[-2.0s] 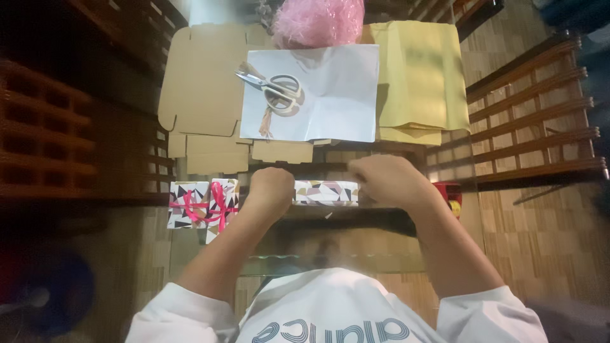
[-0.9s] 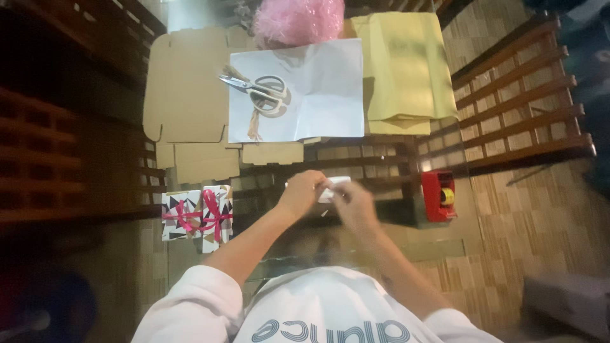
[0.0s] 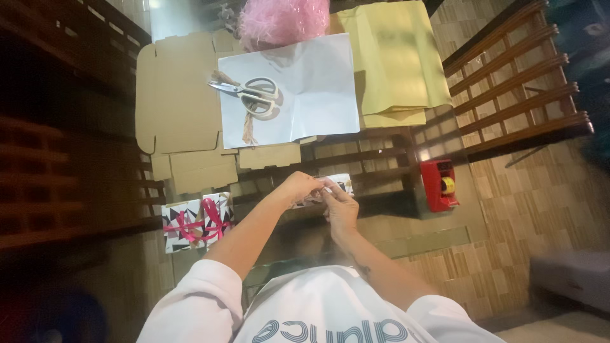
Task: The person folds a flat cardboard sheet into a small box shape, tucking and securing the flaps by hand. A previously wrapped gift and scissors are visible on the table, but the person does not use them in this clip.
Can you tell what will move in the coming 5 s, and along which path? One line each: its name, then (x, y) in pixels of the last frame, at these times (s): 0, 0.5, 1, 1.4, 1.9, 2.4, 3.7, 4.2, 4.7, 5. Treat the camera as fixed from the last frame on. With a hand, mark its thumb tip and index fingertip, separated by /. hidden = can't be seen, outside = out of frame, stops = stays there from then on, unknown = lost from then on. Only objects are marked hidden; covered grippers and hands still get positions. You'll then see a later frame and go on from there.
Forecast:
thin pale pink ribbon: (322, 187) (323, 187) (326, 189) (327, 192) (324, 188) (326, 192) (317, 190) stops
left hand: (321, 186)/(319, 192) (320, 185)/(321, 191) (316, 189)/(313, 186) (311, 192)/(309, 186) (296, 181)/(299, 177) (307, 181)/(304, 180) (302, 186)/(306, 191) (309, 206)/(314, 204) (306, 213)/(302, 211) (305, 207)/(306, 200)
right hand: (323, 192)/(326, 181) (325, 191)/(326, 186) (325, 207)/(325, 204) (332, 206)/(332, 205) (336, 200)/(339, 197) (333, 201)/(336, 213) (329, 197)/(323, 209) (315, 201)/(304, 203) (323, 207)/(324, 207) (320, 215)/(319, 213)

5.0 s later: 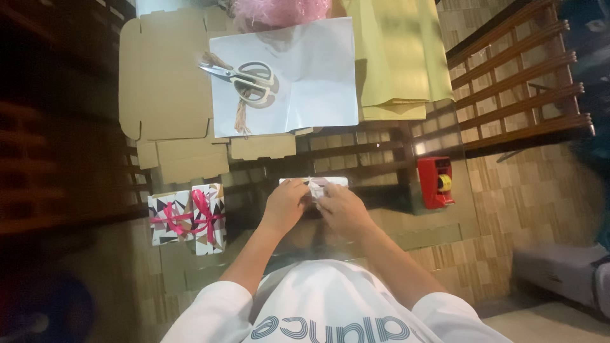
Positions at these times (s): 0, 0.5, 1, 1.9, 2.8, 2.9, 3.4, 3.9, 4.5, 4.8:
right hand: (320, 209)/(319, 207) (319, 212)/(321, 210) (323, 210)/(323, 208) (316, 200)/(318, 186) (315, 191)/(317, 185) (319, 189)/(321, 185) (319, 185)/(323, 183) (320, 189)/(318, 182) (319, 192)/(317, 187) (315, 189)/(316, 187)

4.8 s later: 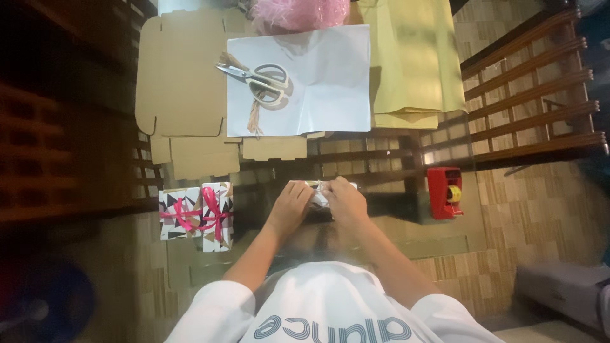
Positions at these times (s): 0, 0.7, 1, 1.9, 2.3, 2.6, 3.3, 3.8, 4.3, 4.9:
long gift box in geometric-patterned paper: (322, 192) (324, 192) (322, 191) (322, 194) (321, 191) (315, 190) (312, 194) (312, 187) stops
left hand: (309, 201)/(311, 192) (319, 198)/(323, 190) (320, 201)/(316, 196) (319, 208)/(317, 204) (311, 205)/(308, 196) (301, 192)/(300, 187) (291, 205)/(294, 197) (306, 189)/(302, 193) (307, 193)/(301, 197) (317, 189)/(316, 183)
right hand: (325, 192)/(326, 190) (328, 189)/(328, 187) (329, 183)/(327, 184) (316, 186)/(316, 180) (323, 176)/(325, 173) (324, 189)/(324, 184) (325, 189)/(327, 186) (324, 183)/(326, 184) (322, 183)/(324, 184) (320, 179)/(321, 178)

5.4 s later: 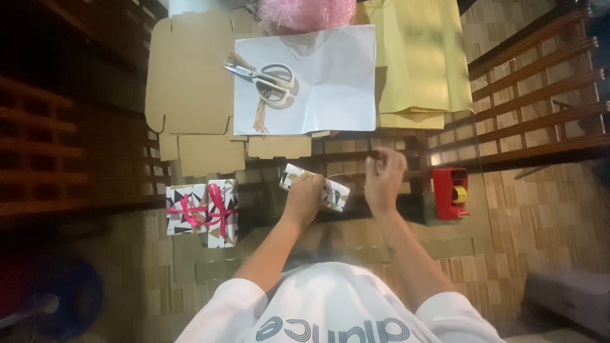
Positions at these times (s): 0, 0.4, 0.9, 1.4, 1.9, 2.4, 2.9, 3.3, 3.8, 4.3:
long gift box in geometric-patterned paper: (315, 188) (314, 186) (313, 186) (313, 191) (319, 201) (321, 201) (320, 201) (319, 198) stops
thin pale pink ribbon: (329, 183) (328, 184) (328, 184) (329, 191) (328, 203) (329, 200) (327, 199) (324, 196) (320, 197) (316, 195)
left hand: (320, 193)/(320, 187) (320, 188)/(323, 187) (321, 188)/(324, 187) (327, 193)/(324, 190) (318, 224)/(322, 210) (310, 231)/(326, 211) (320, 218)/(326, 206) (314, 223)/(322, 210) (307, 192)/(313, 193) (306, 205)/(309, 195)
right hand: (362, 159)/(371, 153) (335, 211)/(346, 197) (335, 210)/(345, 200) (333, 220)/(340, 216) (328, 172)/(324, 162) (319, 175)/(315, 168) (315, 174)/(311, 166) (329, 200)/(327, 196) (331, 200)/(332, 197) (327, 190)/(329, 189)

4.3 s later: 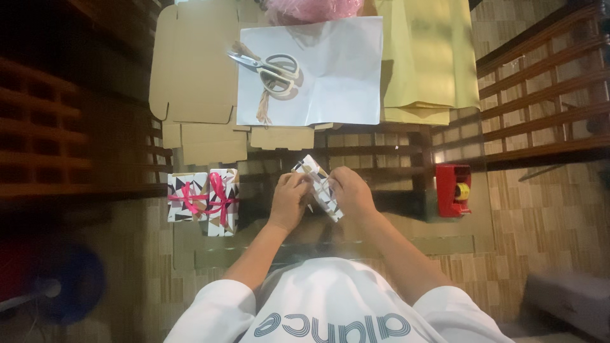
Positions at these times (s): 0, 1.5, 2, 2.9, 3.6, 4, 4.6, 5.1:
long gift box in geometric-patterned paper: (318, 189) (331, 198) (325, 202) stops
thin pale pink ribbon: (319, 186) (331, 195) (325, 197) (325, 195) (328, 194) (330, 197) (323, 198) (323, 196)
left hand: (309, 195)/(312, 186) (315, 195)/(321, 192) (314, 218)/(321, 211) (313, 209)/(315, 205) (322, 206)/(323, 200) (319, 206)/(323, 204) (320, 210)/(323, 204) (323, 200)/(322, 195)
right hand: (331, 181)/(332, 181) (345, 187)/(344, 191) (331, 182)/(331, 187) (333, 194)/(329, 191) (336, 195)/(330, 187) (338, 196)/(341, 192) (329, 194)/(326, 195) (323, 202)/(329, 196)

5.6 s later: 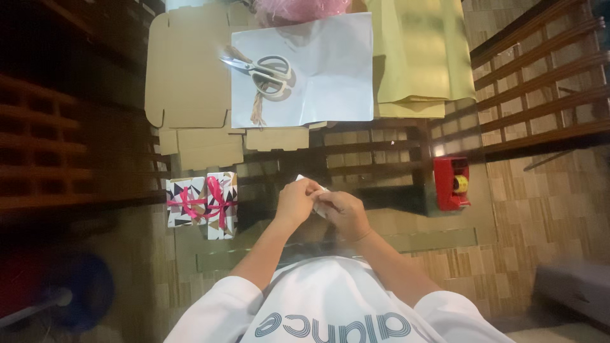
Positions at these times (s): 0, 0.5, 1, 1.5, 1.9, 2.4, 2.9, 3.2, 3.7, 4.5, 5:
long gift box in geometric-patterned paper: (318, 199) (315, 199) (316, 200) (318, 199) (319, 200) (319, 200) (320, 199) (318, 199) (318, 200) (319, 205) (311, 209)
thin pale pink ribbon: (316, 195) (314, 197) (317, 197) (318, 197) (319, 197) (320, 198) (320, 197) (319, 198) (318, 200) (322, 203) (314, 207)
left hand: (320, 193)/(318, 190) (315, 202)/(317, 193) (309, 205)/(316, 198) (309, 207)/(315, 199) (310, 209)/(317, 201) (318, 208)/(319, 202) (320, 205)/(319, 202) (313, 205)/(311, 199) (305, 206)/(303, 196) (300, 203)/(296, 200) (317, 218)/(314, 212)
right hand: (320, 208)/(321, 199) (320, 208)/(320, 201) (327, 209)/(321, 200) (326, 206)/(320, 195) (324, 204)/(322, 199) (330, 203)/(327, 198) (326, 209)/(325, 202) (327, 206)/(327, 204) (332, 209)/(328, 202) (341, 199)/(341, 197) (325, 213)/(325, 209)

